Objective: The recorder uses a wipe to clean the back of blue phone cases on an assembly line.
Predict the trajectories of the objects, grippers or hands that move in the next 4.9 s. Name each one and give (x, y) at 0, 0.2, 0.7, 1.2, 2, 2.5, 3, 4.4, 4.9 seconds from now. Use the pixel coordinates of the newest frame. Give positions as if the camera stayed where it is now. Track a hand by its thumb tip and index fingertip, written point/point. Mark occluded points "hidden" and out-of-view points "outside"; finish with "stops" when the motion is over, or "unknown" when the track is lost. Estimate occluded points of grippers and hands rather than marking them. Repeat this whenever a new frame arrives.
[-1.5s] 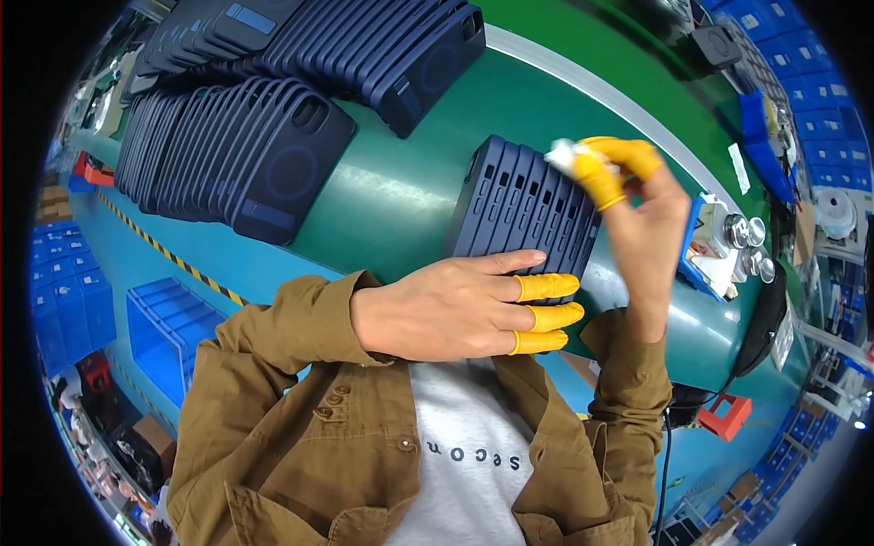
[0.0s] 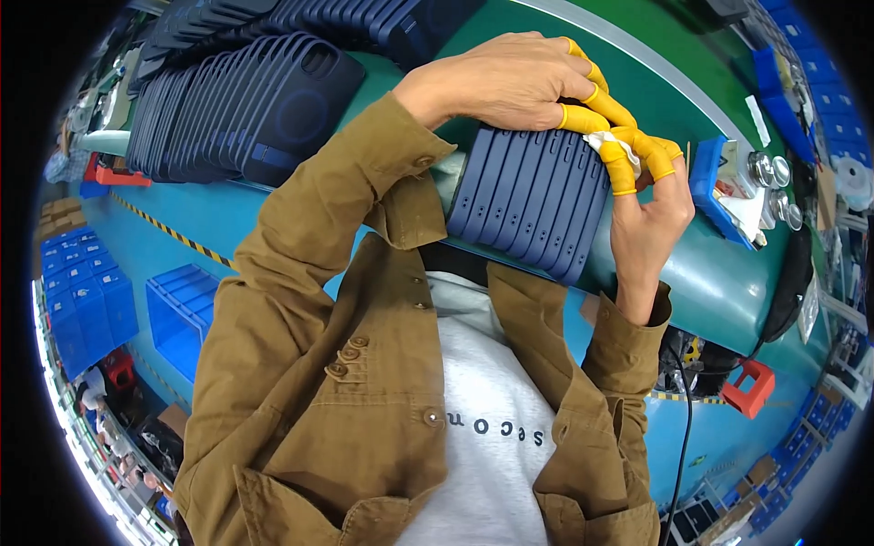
small white wipe: (602, 141) (585, 156) (508, 296) (613, 197) hidden hidden (602, 256) (765, 161) (660, 140)
stack of blue phone cases: (530, 195) (530, 199) (533, 192) (534, 169) (564, 137) (563, 180) (548, 184) (558, 172) (553, 170)
left hand: (586, 128)/(607, 111) (595, 126)/(611, 115) (589, 121)/(599, 108) (481, 89)/(489, 71) (526, 204)/(547, 24) (532, 240)/(507, 45) (497, 279)/(512, 181) (524, 293)/(569, 293) (520, 293)/(558, 287)
right hand: (602, 152)/(621, 137) (587, 177)/(603, 158) (515, 302)/(538, 289) (596, 203)/(599, 176) (612, 188)/(627, 161) (609, 228)/(621, 200) (579, 247)/(589, 230) (769, 176)/(779, 173) (659, 155)/(662, 144)

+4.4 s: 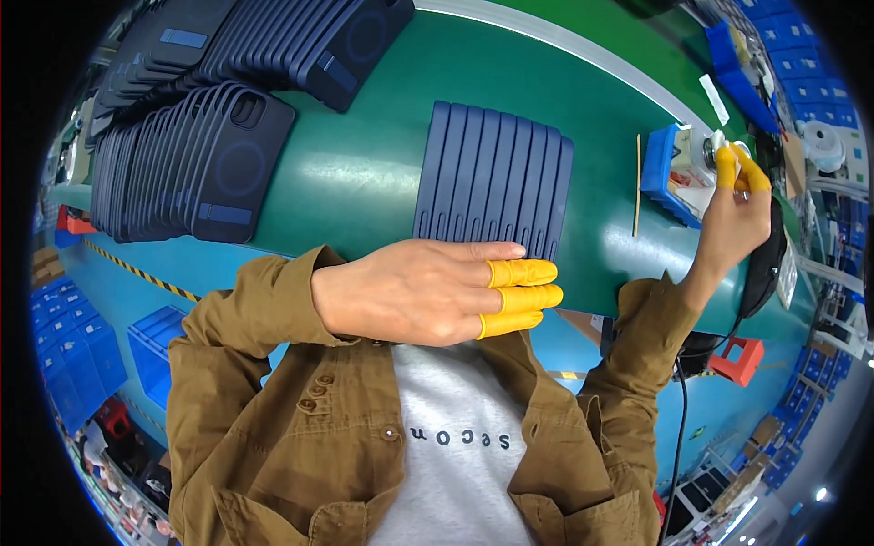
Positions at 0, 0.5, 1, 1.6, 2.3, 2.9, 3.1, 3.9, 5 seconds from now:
small white wipe: (720, 141) (601, 138) (579, 116) (477, 203) (435, 210) (561, 59) (555, 149) (528, 226) (560, 145)
stack of blue phone cases: (494, 191) (490, 189) (493, 189) (486, 180) (470, 178) (493, 187) (488, 186) (493, 187) (499, 202)
left hand: (474, 317)/(520, 310) (470, 317)/(508, 306) (482, 319)/(526, 303) (484, 317)/(534, 305) (491, 322)/(539, 307) (497, 321)/(535, 303) (494, 324)/(532, 306) (485, 316)/(525, 311) (458, 161)/(448, 95)
right hand: (726, 156)/(736, 151) (601, 155)/(605, 142) (589, 131)/(591, 118) (504, 185)/(507, 168) (462, 204)/(455, 186) (578, 64)/(581, 54) (571, 156)/(576, 140) (541, 229)/(550, 207) (565, 157)/(574, 143)

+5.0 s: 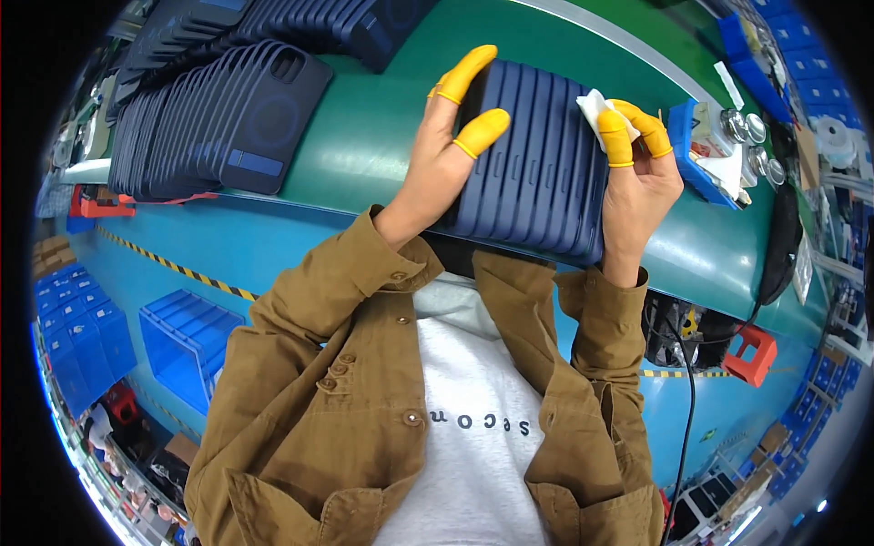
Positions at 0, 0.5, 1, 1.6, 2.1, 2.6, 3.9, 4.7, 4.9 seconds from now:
small white wipe: (594, 108) (511, 179) (434, 223) (611, 173) (622, 187) (641, 186) hidden (727, 169) (732, 117)
stack of blue phone cases: (535, 161) (533, 149) (526, 148) (525, 163) (545, 152) (553, 133) (596, 59) (575, 65) (575, 65)
blue phone case: hidden hidden hidden hidden hidden hidden hidden (501, 5) (467, 10)
left hand: (496, 118)/(487, 59) (497, 116)/(484, 56) (466, 104)/(472, 65) (471, 108)/(470, 68) (522, 128)/(497, 38) (535, 201)/outside (541, 90)/(596, 51) (497, 72)/(495, 22) (437, 47)/(438, 11)
right hand: (598, 119)/(606, 107) (527, 190)/(532, 175) (468, 229)/(468, 212) (617, 177)/(616, 170) (601, 178)/(609, 163) (616, 177)/(631, 150) (652, 128)/(645, 109) (725, 163)/(730, 157) (745, 125)/(754, 129)

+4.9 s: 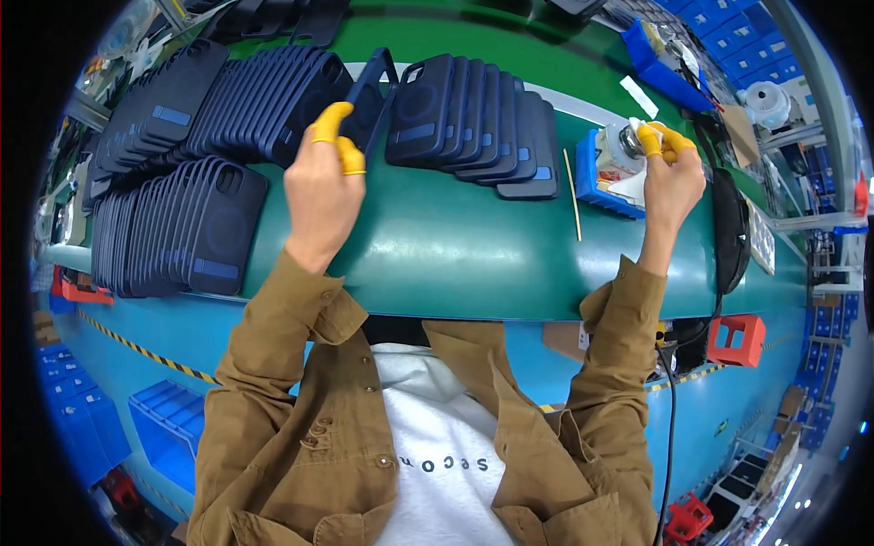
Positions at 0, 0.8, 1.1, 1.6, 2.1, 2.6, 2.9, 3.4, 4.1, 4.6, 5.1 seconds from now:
small white wipe: (639, 128) (645, 121) (656, 124) (467, 225) (457, 251) (432, 253) (436, 229) (432, 232) (436, 241) (440, 246) (451, 244)
blue phone case: (366, 106) (447, 258) (448, 254) (444, 254) (446, 253) (446, 251) (442, 253) (446, 252) (447, 253) (453, 240) (469, 248)
left hand: (347, 147)/(341, 113) (387, 270)/(399, 241) (414, 307)/(405, 229) (414, 301)/(395, 205) (415, 302)/(399, 202) (417, 302)/(398, 200) (416, 303)/(393, 199) (413, 303)/(394, 202) (427, 287)/(403, 192) (435, 278)/(427, 253) (439, 293)/(430, 209)
right hand: (653, 132)/(665, 132) (656, 135)/(664, 121) (664, 131)/(666, 119) (478, 244)/(479, 220) (466, 265)/(464, 251) (444, 266)/(442, 249) (444, 238)/(450, 230) (439, 244)/(448, 235) (424, 244)/(425, 227) (452, 245)/(449, 229) (442, 280)/(431, 266)

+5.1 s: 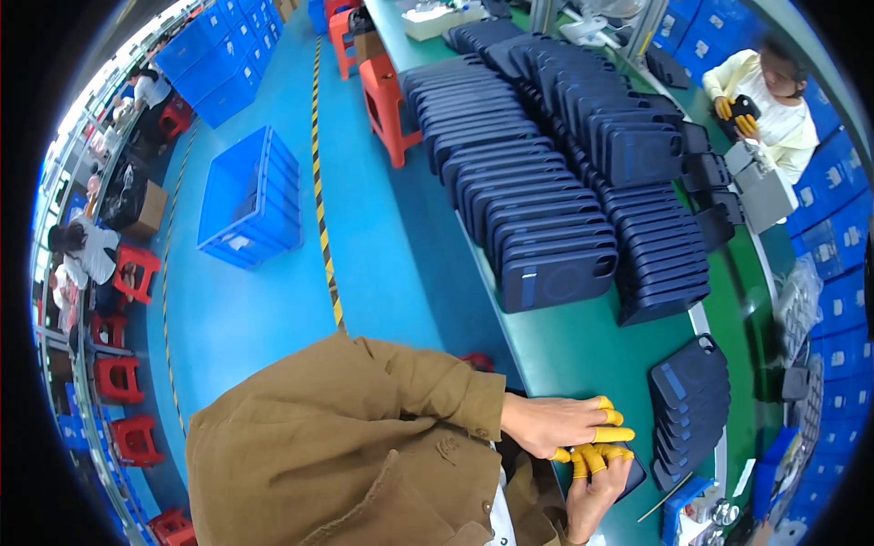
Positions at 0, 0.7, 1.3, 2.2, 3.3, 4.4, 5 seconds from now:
small white wipe: (604, 451) (614, 462) (580, 435) (622, 472) (604, 423) (629, 471) (613, 418)
blue phone case: (612, 468) (610, 457) (608, 463) hidden (608, 460) (604, 447) (605, 450)
left hand: (561, 461)/(630, 430) (557, 449)/(635, 412) (556, 451)/(636, 416) unknown
right hand: (576, 460)/(586, 450) (611, 473)/(622, 468) (574, 448)/(587, 447) (615, 481)/(628, 479) (590, 437)/(605, 441) (620, 478)/(630, 480) (603, 431)/(619, 428)

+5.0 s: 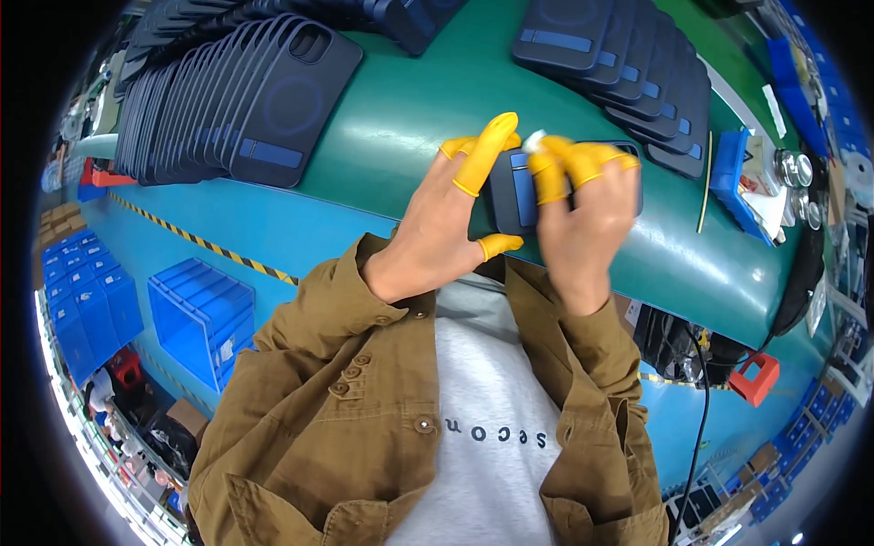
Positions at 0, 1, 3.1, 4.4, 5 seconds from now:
small white wipe: (534, 142) (646, 182) (789, 150) (625, 175) (623, 178)
blue phone case: (564, 25) (564, 25) (579, 201) (573, 189) (574, 189)
left hand: (509, 238)/(513, 118) (543, 235)/(565, 143) (527, 164)/(540, 142) (517, 231)/(533, 111) (518, 239)/(533, 114)
right hand: (541, 166)/(552, 147) (647, 194)/(656, 189) (790, 158)/(799, 162) (625, 192)/(639, 187) (623, 195)/(637, 186)

